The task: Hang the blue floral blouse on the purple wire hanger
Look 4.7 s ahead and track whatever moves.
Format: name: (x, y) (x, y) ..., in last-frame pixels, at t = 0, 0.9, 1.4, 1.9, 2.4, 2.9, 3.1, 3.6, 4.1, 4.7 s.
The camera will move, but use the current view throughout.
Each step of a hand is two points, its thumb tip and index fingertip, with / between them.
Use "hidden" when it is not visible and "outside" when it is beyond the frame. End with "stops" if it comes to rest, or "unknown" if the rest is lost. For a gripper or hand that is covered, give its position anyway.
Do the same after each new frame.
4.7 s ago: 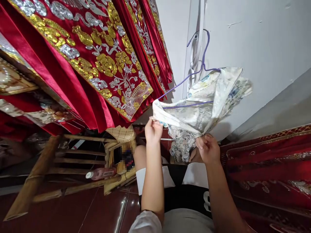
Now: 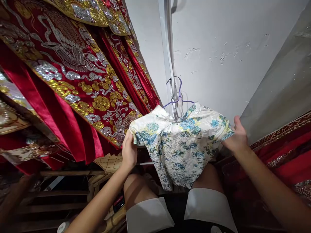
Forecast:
blue floral blouse: (180, 142) (154, 179) (170, 147) (171, 143) (174, 138) (178, 137) (178, 134) (178, 134) (179, 139) (190, 131)
purple wire hanger: (178, 104) hidden hidden (171, 112) stops
right hand: (228, 114)/(210, 118) (185, 230)/(173, 173) (209, 160)/(201, 156) (183, 160)/(183, 158) (190, 157)/(194, 166) (175, 159)/(179, 169) (176, 149)/(179, 159) (184, 113)/(182, 119) (181, 120)/(181, 127) (187, 158)/(189, 168)

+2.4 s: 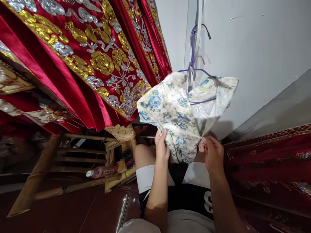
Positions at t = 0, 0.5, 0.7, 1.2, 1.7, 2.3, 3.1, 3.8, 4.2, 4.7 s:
blue floral blouse: (185, 116) (191, 115) (190, 113) (191, 112) (194, 117) (206, 110) (205, 146) (195, 141) (186, 135) (189, 131)
left hand: (166, 132)/(166, 130) (188, 141)/(188, 141) (187, 141)/(190, 142) (193, 140)/(193, 141) (198, 90)/(202, 93) (153, 110)/(153, 109) (174, 135)/(176, 139) (184, 135)/(192, 119) (169, 137)/(166, 138) (149, 117)/(152, 121)
right hand: (201, 137)/(203, 146) (184, 137)/(187, 147) (187, 128)/(189, 138) (204, 86)/(200, 94) (200, 94)/(199, 103) (197, 138)/(198, 148) (193, 143)/(191, 150) (193, 142)/(194, 141) (203, 110)/(198, 93) (220, 115)/(209, 107)

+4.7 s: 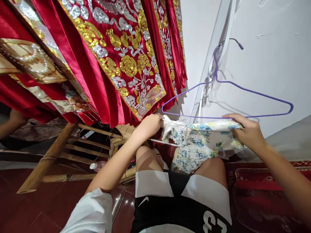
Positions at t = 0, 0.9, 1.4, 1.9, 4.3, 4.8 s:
blue floral blouse: (199, 141) (197, 140) (197, 137) (191, 137) (233, 119) (153, 158)
purple wire hanger: (221, 97) (221, 97) (221, 97) (221, 97) (209, 72) (170, 130)
left hand: (160, 120)/(162, 125) (155, 113)/(154, 119) (157, 115)/(150, 123) unknown
right hand: (235, 130)/(223, 119) (230, 126)/(224, 120) (227, 126)/(225, 121) (226, 127)/(225, 127) outside/(299, 49) (195, 147)/(202, 118)

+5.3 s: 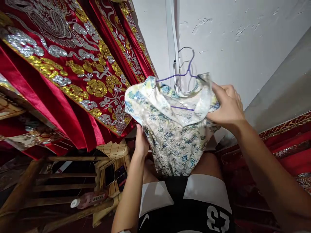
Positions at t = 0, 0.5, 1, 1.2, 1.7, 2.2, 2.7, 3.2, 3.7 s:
blue floral blouse: (175, 126) (174, 129) (178, 128) (178, 125) (186, 121) (180, 129) (182, 131) (185, 130) (179, 156)
purple wire hanger: (185, 87) (177, 99) stops
right hand: (202, 110)/(207, 85) (186, 147)/(185, 147) (195, 147)/(196, 156) (194, 146)/(194, 156) (180, 148)/(182, 159) (190, 96)/(189, 103) (182, 111)/(184, 121) (183, 152)/(186, 163) unknown

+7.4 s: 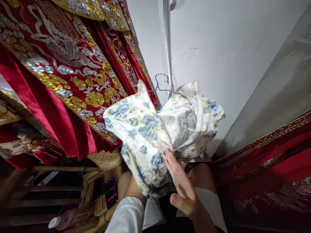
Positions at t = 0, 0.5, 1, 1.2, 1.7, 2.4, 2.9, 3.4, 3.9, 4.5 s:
blue floral blouse: (160, 133) (163, 135) (169, 143) (167, 142) (165, 143) (174, 141) (173, 143) (170, 134) (175, 152) (181, 176)
right hand: (172, 198)/(167, 154) (174, 171)/(165, 165) (179, 157)/(179, 157) (175, 158)/(172, 153) (178, 158)/(178, 166) (177, 112)/(176, 121) (173, 119)/(173, 126) (178, 146)/(180, 154) (182, 159)/(179, 165) (176, 172)/(176, 170)

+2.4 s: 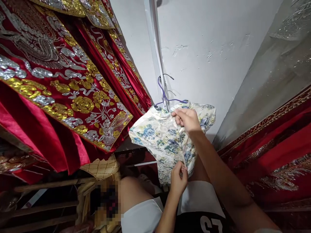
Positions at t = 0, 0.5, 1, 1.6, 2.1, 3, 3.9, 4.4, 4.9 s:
blue floral blouse: (173, 139) (172, 142) (168, 133) (174, 151) (183, 174) (168, 148) (174, 142) (170, 140) (167, 139)
left hand: (186, 166)/(184, 172) (168, 118)/(168, 117) (128, 135)/(130, 136) (142, 162)/(146, 163) (169, 156)/(180, 154) (138, 135)/(139, 138) (140, 116)/(144, 115) unknown
right hand: (173, 111)/(172, 119) (169, 117)/(170, 124) (176, 144)/(179, 152) (181, 156)/(179, 163) (178, 171)/(177, 169) (183, 124)/(184, 128) (203, 114)/(201, 113) unknown

